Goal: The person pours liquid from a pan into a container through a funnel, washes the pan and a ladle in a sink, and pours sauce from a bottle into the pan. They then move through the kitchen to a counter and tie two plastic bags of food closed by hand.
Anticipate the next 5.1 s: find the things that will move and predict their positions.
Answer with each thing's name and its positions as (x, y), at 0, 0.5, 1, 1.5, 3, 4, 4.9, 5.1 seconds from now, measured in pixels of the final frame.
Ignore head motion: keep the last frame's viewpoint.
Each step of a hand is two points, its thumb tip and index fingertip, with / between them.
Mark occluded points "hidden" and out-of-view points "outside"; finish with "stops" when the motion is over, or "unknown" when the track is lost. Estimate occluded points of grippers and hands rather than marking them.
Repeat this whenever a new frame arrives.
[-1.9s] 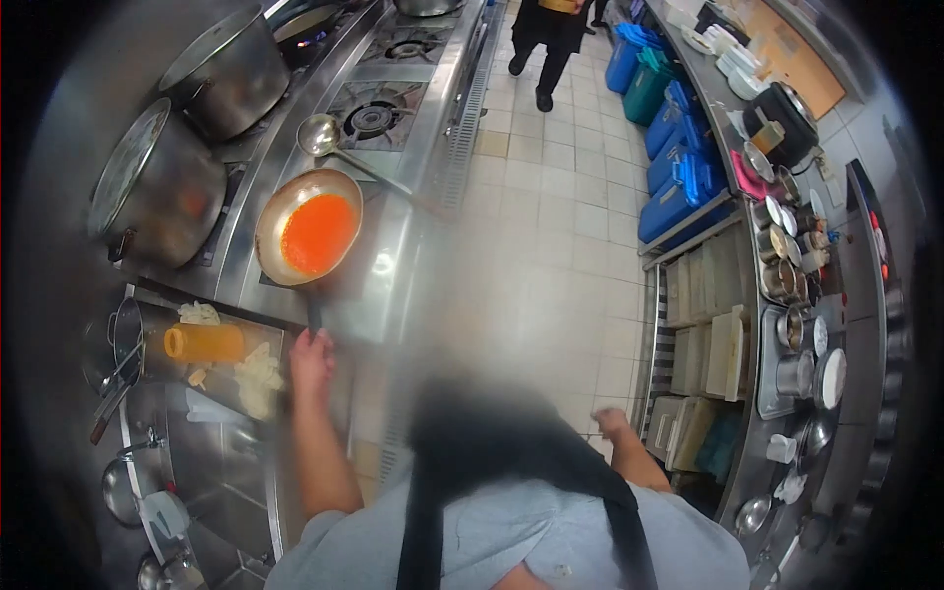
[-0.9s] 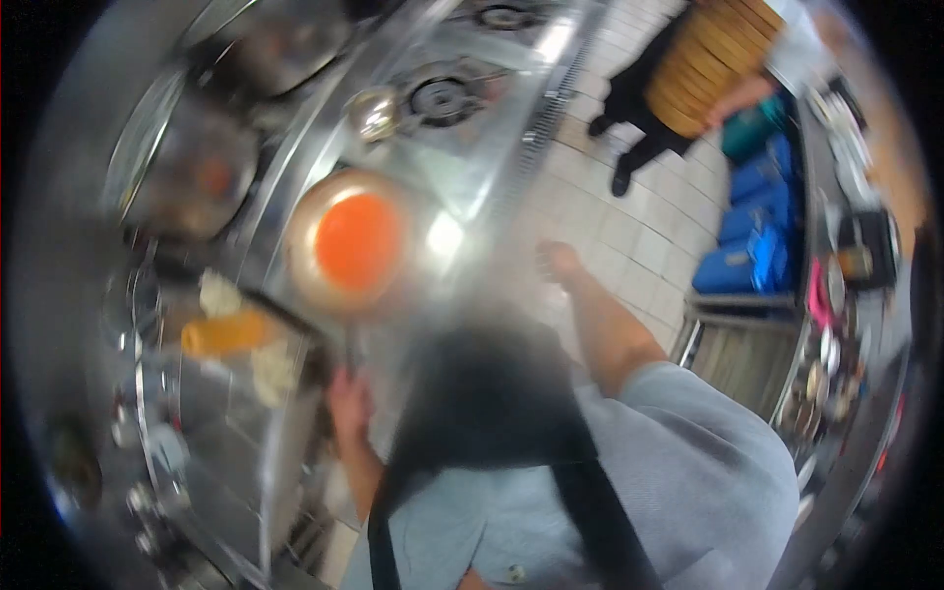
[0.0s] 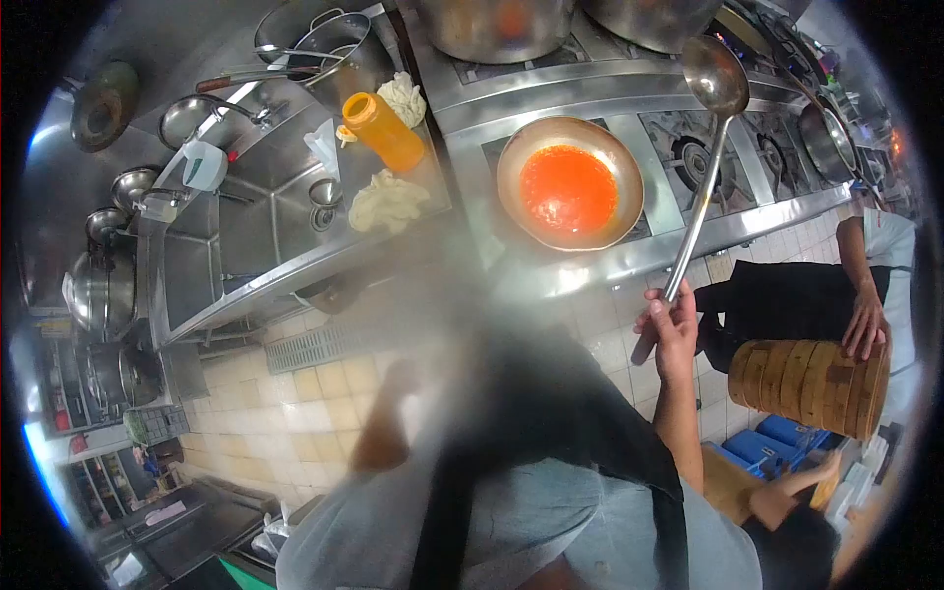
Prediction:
long-handled steel ladle: (702, 199) (612, 266) (591, 290) (613, 273) (625, 242) (613, 244) stops
left hand: (418, 356)/(418, 360) (402, 333)/(402, 336) (400, 341)/(401, 344) (409, 328)/(410, 327) (455, 471)/(455, 471) (398, 490)/(399, 487) (290, 399)/(294, 395) (346, 394)/(347, 388)
right hand: (661, 293)/(669, 273) (602, 322)/(615, 295) (601, 368)/(608, 335) (599, 348)/(622, 317) (658, 270)/(642, 275) (444, 323)/(453, 329) (494, 452)/(493, 458) (520, 471)/(518, 475)

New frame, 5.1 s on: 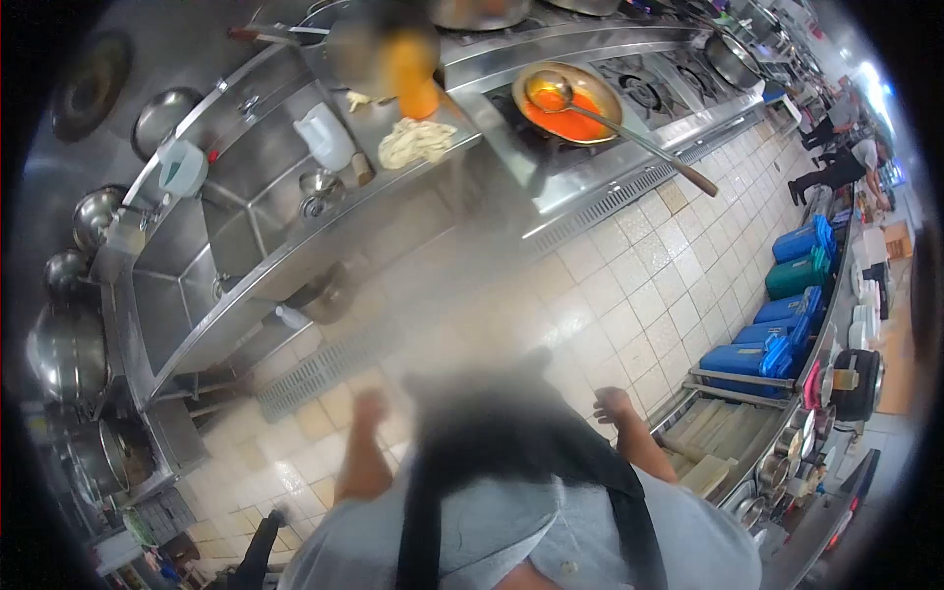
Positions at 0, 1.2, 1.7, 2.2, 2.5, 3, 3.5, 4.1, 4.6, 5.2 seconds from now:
left hand: (379, 389)/(377, 384) (664, 227)/(658, 223) (703, 229)/(697, 228) (731, 161)/(726, 158) (753, 152)/(749, 149) (752, 136)/(748, 137) (774, 108)/(770, 106) (772, 108)/(770, 109) (792, 110)/(789, 109) (796, 109)/(794, 108)
right hand: (596, 388)/(594, 396) (688, 416)/(687, 417) (794, 285)/(792, 287) (778, 300)/(775, 304) (791, 274)/(789, 277) (820, 181)/(818, 184) (811, 205)/(809, 207) (819, 137)/(817, 139) (823, 134)/(823, 137) (834, 150)/(832, 152)

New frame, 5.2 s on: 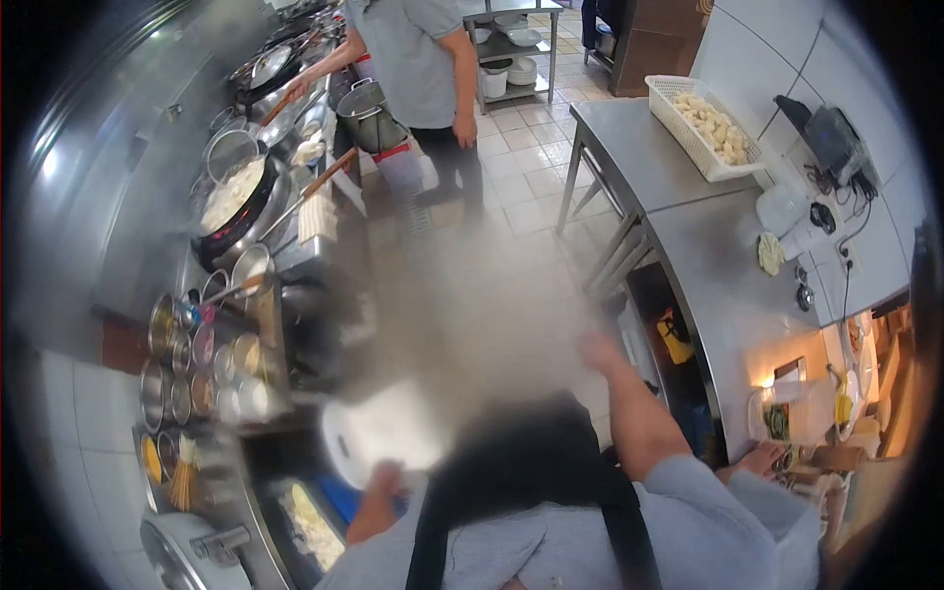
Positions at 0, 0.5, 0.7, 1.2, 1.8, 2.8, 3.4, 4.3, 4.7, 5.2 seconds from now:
left hand: (403, 460)/(401, 467) (482, 211)/(475, 213) (497, 172)/(490, 173) (522, 73)/(519, 77) (484, 87)/(481, 89) (557, 5)/(555, 6) outside outside outside outside
right hand: (574, 344)/(576, 341) (617, 226)/(615, 227) (591, 114)/(591, 115) (602, 105)/(601, 111) (600, 34)/(602, 37) (643, 69)/(645, 75) (627, 54)/(628, 59) (590, 17)/(592, 20) (585, 12)/(587, 16) outside

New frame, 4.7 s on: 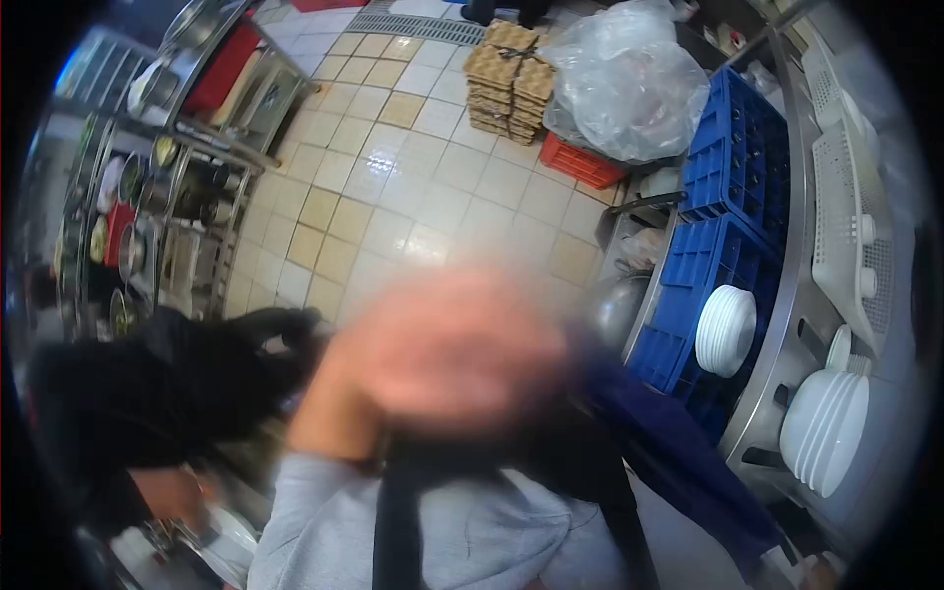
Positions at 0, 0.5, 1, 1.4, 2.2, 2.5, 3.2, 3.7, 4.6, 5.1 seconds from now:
large clear plastic bag: (627, 84) (627, 84) (627, 84) (621, 48) (705, 66) (695, 69) (648, 23) (655, 44) (625, 45) outside
left hand: (498, 410)/(539, 353) (421, 88)/(428, 75) (522, 26)/(518, 14) outside/(555, 1) outside (603, 64)/(611, 60) outside outside (432, 81)/(423, 88) (362, 121)/(357, 130)
right hand: (579, 400)/(582, 394) (581, 178)/(606, 152) (556, 86)/(555, 90) outside (804, 85)/(803, 84) (789, 60)/(792, 63) (611, 19)/(626, 18) (701, 23)/(708, 29) (611, 103)/(615, 98) (536, 12)/(543, 15)

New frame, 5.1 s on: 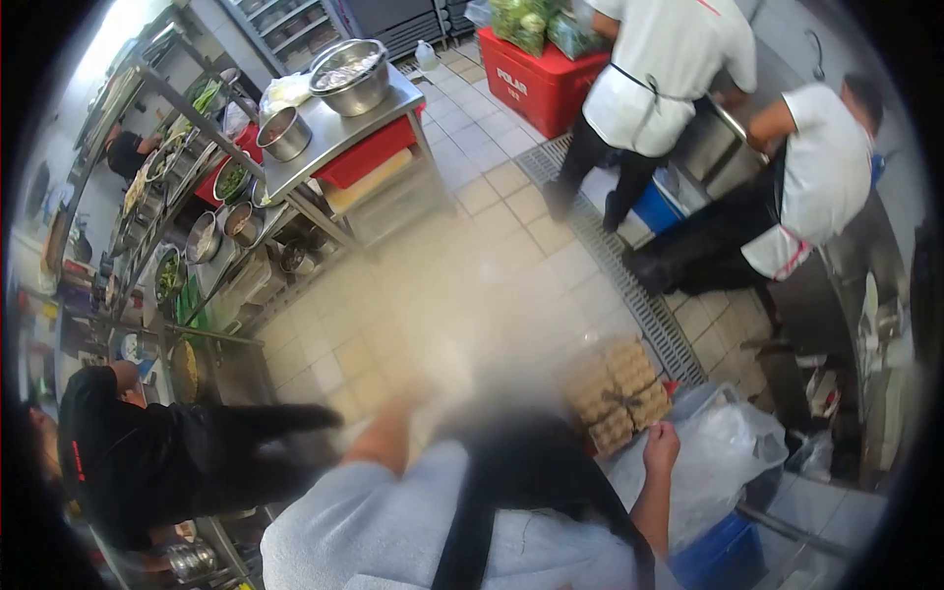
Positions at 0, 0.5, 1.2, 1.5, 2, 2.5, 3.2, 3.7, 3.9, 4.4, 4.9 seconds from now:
orange tub in a clear plastic bag: hidden hidden hidden hidden hidden (512, 7) (512, 7) (513, 11) (500, 2) (462, 13) (452, 36)
left hand: (440, 385)/(433, 380) (427, 286)/(424, 281) (459, 113)/(458, 109) (450, 66)/(450, 66) (479, 17)/(481, 16) outside outside outside outside (466, 19)/(466, 27) (470, 38)/(472, 42)
right hand: (651, 420)/(655, 421) (598, 347)/(609, 346) (570, 50)/(583, 32) (579, 45)/(599, 35) (495, 13)/(500, 2) outside (497, 1)/(499, 10) (519, 5)/(524, 7) outside (470, 12)/(469, 11) (447, 34)/(448, 33)

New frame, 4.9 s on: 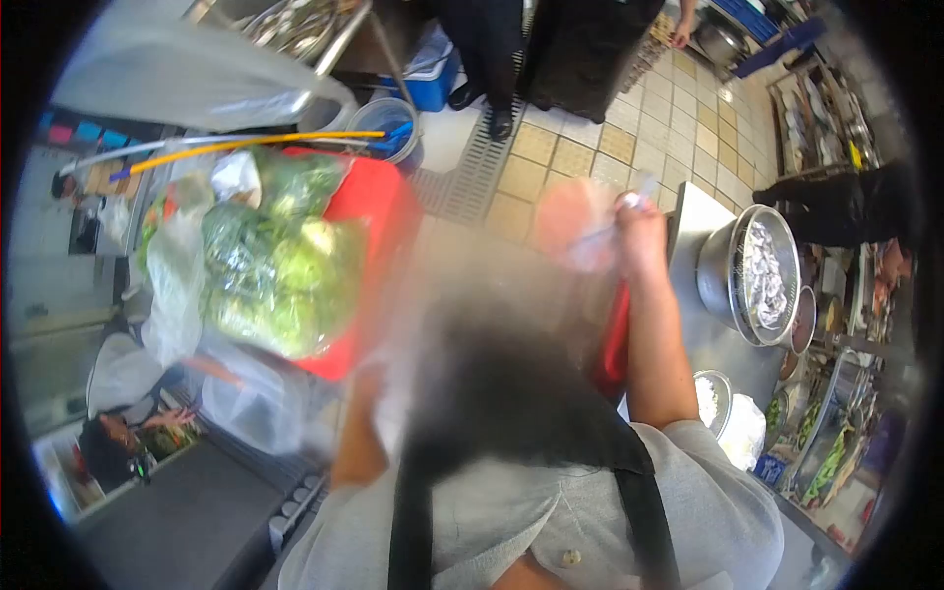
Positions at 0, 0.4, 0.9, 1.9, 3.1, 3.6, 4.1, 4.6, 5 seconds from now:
orange tub in a clear plastic bag: (578, 224) (712, 125) (737, 141) (785, 150) (825, 94) (824, 74) (813, 44) stops
left hand: (384, 359)/(381, 360) (409, 256)/(406, 261) (530, 81)/(524, 75) (661, 52)/(658, 55) (749, 72)/(748, 72) (759, 59)/(755, 59) (766, 53)/(762, 55) (758, 21)/(755, 22) (767, 21)/(763, 22)
right hand: (616, 202)/(613, 200) (769, 130)/(771, 123) (771, 149)/(775, 146) (802, 158)/(804, 158) (834, 99)/(834, 99) (832, 78)/(833, 78) (819, 46)/(819, 45) stops

